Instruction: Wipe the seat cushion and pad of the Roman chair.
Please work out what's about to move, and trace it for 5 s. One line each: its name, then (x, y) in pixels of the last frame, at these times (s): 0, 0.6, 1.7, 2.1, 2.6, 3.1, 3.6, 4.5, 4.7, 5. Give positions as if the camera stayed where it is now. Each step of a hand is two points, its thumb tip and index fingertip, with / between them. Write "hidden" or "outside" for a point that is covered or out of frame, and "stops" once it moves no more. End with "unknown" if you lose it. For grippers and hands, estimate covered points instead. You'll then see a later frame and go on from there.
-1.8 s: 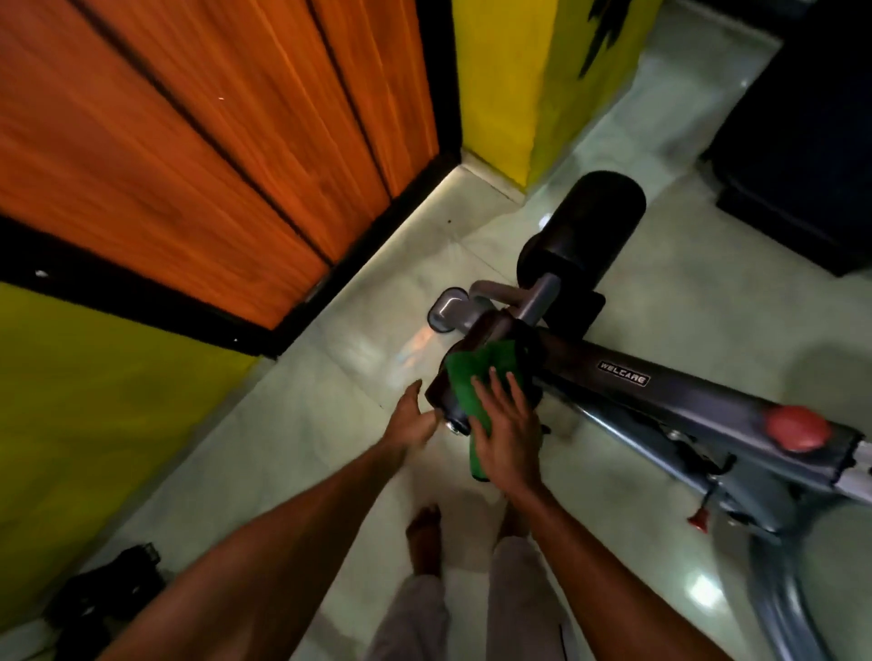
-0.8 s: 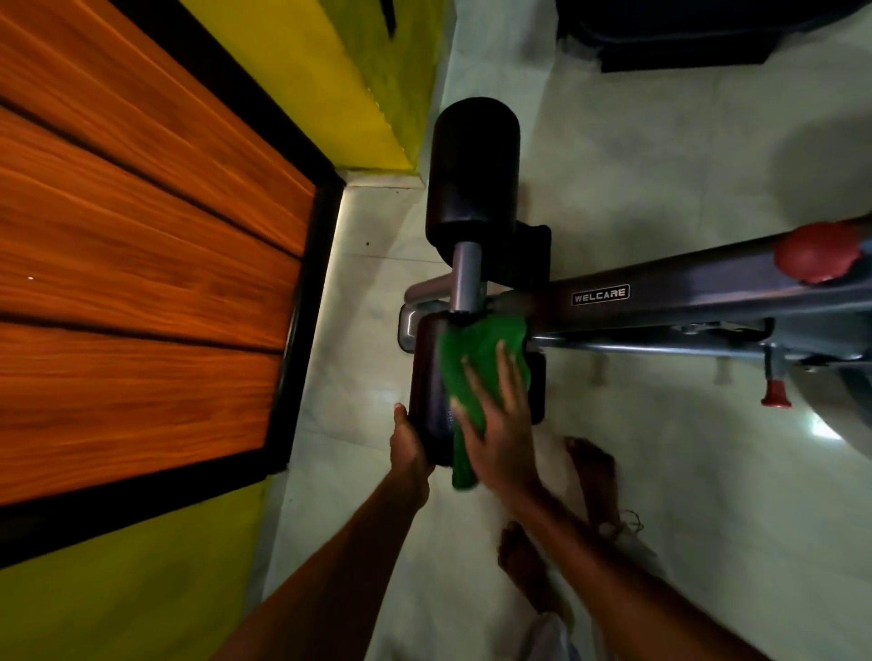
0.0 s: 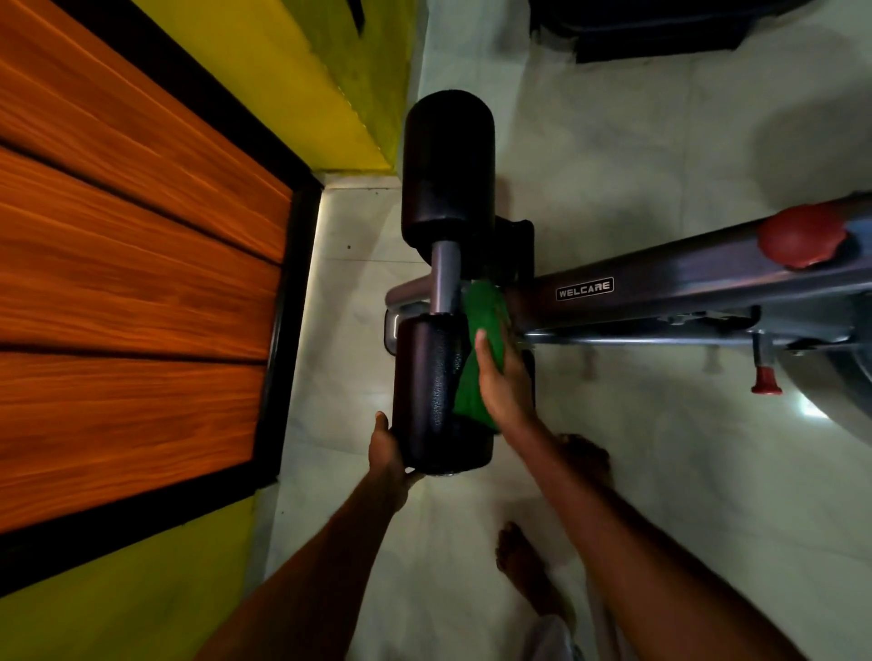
green cleaning cloth with black trim: (481, 348) (475, 326) (484, 336) (477, 383) (473, 376) (463, 391) (469, 391) (471, 440) (477, 375) (482, 415)
left hand: (380, 416)/(410, 423) (377, 379)/(400, 395) (379, 379)/(395, 393) (377, 376)/(414, 393) (376, 370)/(403, 389) (368, 372)/(397, 392) (375, 368)/(415, 387) (383, 358)/(419, 382) (382, 363)/(392, 392) (387, 362)/(401, 382)
right hand: (478, 332)/(496, 314) (480, 309)/(488, 300) (485, 323)/(493, 308) (467, 377)/(489, 338) (465, 374)/(481, 336) (452, 389)/(474, 347) (461, 391)/(479, 351) (461, 456)/(483, 408) (468, 368)/(489, 329) (475, 415)/(498, 378)

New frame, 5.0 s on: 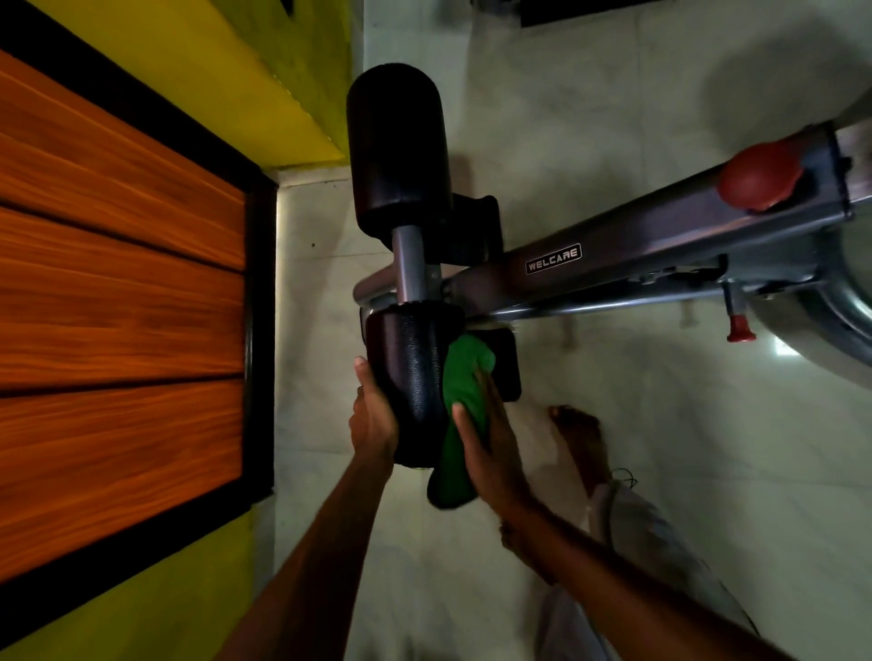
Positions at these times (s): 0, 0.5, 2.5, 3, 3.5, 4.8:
green cleaning cloth with black trim: (462, 402) (459, 374) hidden (397, 339) (380, 424) (402, 102)
right hand: (454, 403)/(474, 362) (454, 363)/(468, 338) unknown

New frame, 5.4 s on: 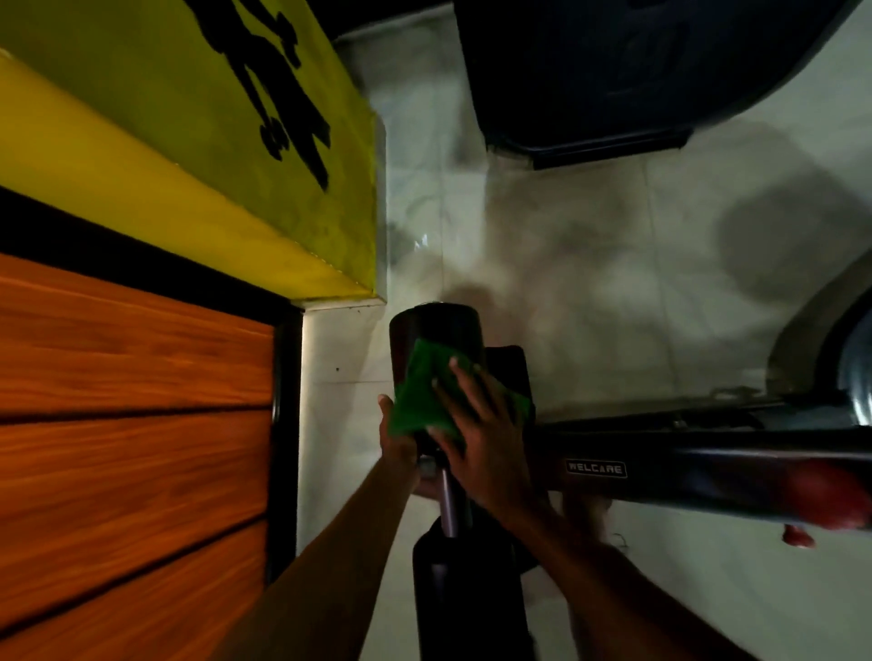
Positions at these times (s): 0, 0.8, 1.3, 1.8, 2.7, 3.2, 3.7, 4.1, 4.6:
green cleaning cloth with black trim: (439, 390) (434, 314) (454, 302) (446, 299) (443, 332) (444, 317) (448, 331) (440, 374) (454, 372)
left hand: (392, 399)/(428, 410) (383, 402)/(428, 409) (383, 382)/(420, 397) (375, 381)/(401, 398) (368, 371)/(400, 385) (383, 361)/(397, 371) (394, 364)/(426, 382) (406, 350)/(409, 362) (391, 356)/(433, 365)
right hand: (430, 421)/(436, 376) (431, 332)/(446, 304) (446, 319)/(472, 303) (437, 315)/(466, 294) (441, 350)/(463, 321) (439, 337)/(465, 307) (442, 352)/(469, 320) (437, 407)/(459, 362) (446, 404)/(470, 365)

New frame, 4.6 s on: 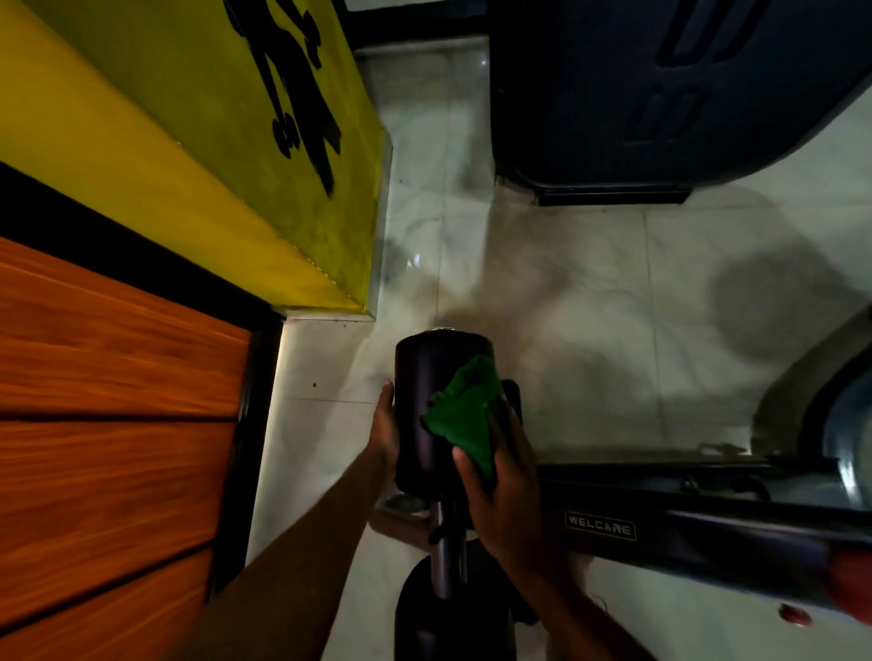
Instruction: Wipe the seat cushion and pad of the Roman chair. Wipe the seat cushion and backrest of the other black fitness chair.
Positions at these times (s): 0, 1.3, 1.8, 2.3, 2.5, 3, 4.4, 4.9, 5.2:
green cleaning cloth with black trim: (467, 409) (503, 333) (508, 338) (442, 316) (467, 410) (510, 360) (466, 343) outside hidden
left hand: (391, 382)/(435, 396) (379, 384)/(400, 403) (390, 380)/(405, 394) (392, 382)/(434, 397) (393, 384)/(434, 401) (373, 388)/(398, 413) (408, 399)/(396, 421) outside/(789, 371) unknown
right hand: (458, 445)/(484, 403) (496, 343)/(493, 356) (499, 344)/(493, 364) (428, 333)/(452, 309) (453, 449)/(485, 396) (496, 370)/(474, 391) (463, 370)/(471, 373) unknown

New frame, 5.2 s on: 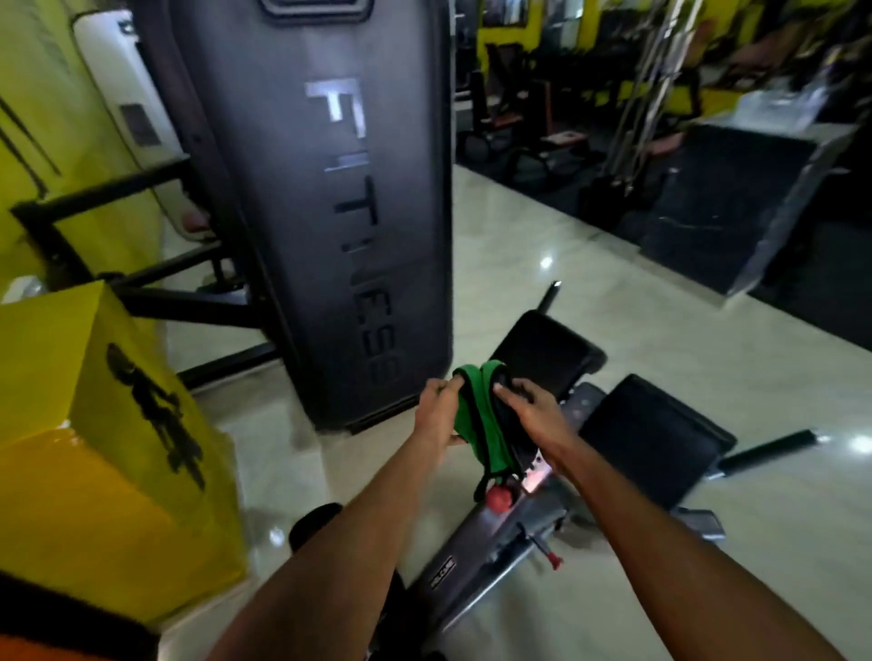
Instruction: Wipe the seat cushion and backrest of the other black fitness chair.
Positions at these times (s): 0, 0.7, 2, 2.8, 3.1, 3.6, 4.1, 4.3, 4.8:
green cleaning cloth with black trim: (486, 420) outside outside (751, 177) (695, 161) (616, 142) (522, 128) (496, 140) (435, 145)
left hand: (465, 377)/(461, 391) outside outside (743, 156)/(735, 151) (687, 127)/(673, 125) (606, 127)/(595, 135) (511, 131)/(506, 136) (482, 130)/(468, 133) (436, 148)/(427, 148)
right hand: (496, 388)/(496, 393) outside outside (757, 158)/(757, 150) (695, 139)/(693, 134) (614, 118)/(605, 119) (524, 108)/(516, 105) (497, 120)/(487, 118) (429, 133)/(432, 138)

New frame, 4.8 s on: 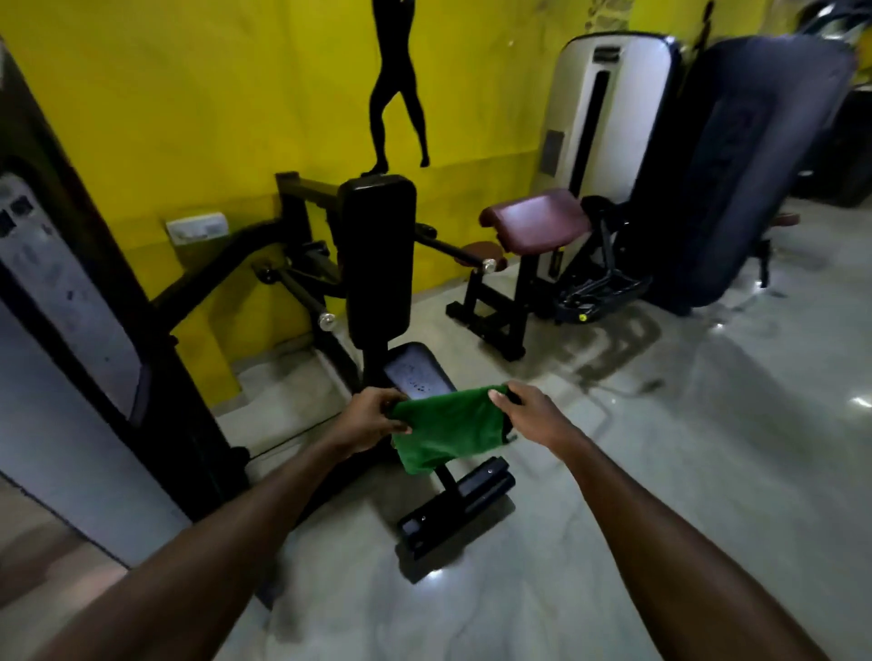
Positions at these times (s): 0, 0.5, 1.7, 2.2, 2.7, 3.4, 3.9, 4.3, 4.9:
green cleaning cloth with black trim: (451, 427) (446, 373) (452, 401) (438, 387) (423, 388) (406, 374) (397, 361) (396, 357) (414, 360)
left hand: (411, 431)/(410, 409) (459, 358)/(454, 355) (418, 417)/(430, 415) unknown
right hand: (491, 393)/(497, 409) (458, 343)/(443, 361) (448, 414)/(442, 394) (434, 395)/(424, 377) (421, 402)/(406, 386) (409, 383)/(394, 372) (389, 367)/(381, 354) (386, 365)/(378, 356) (415, 372)/(409, 358)

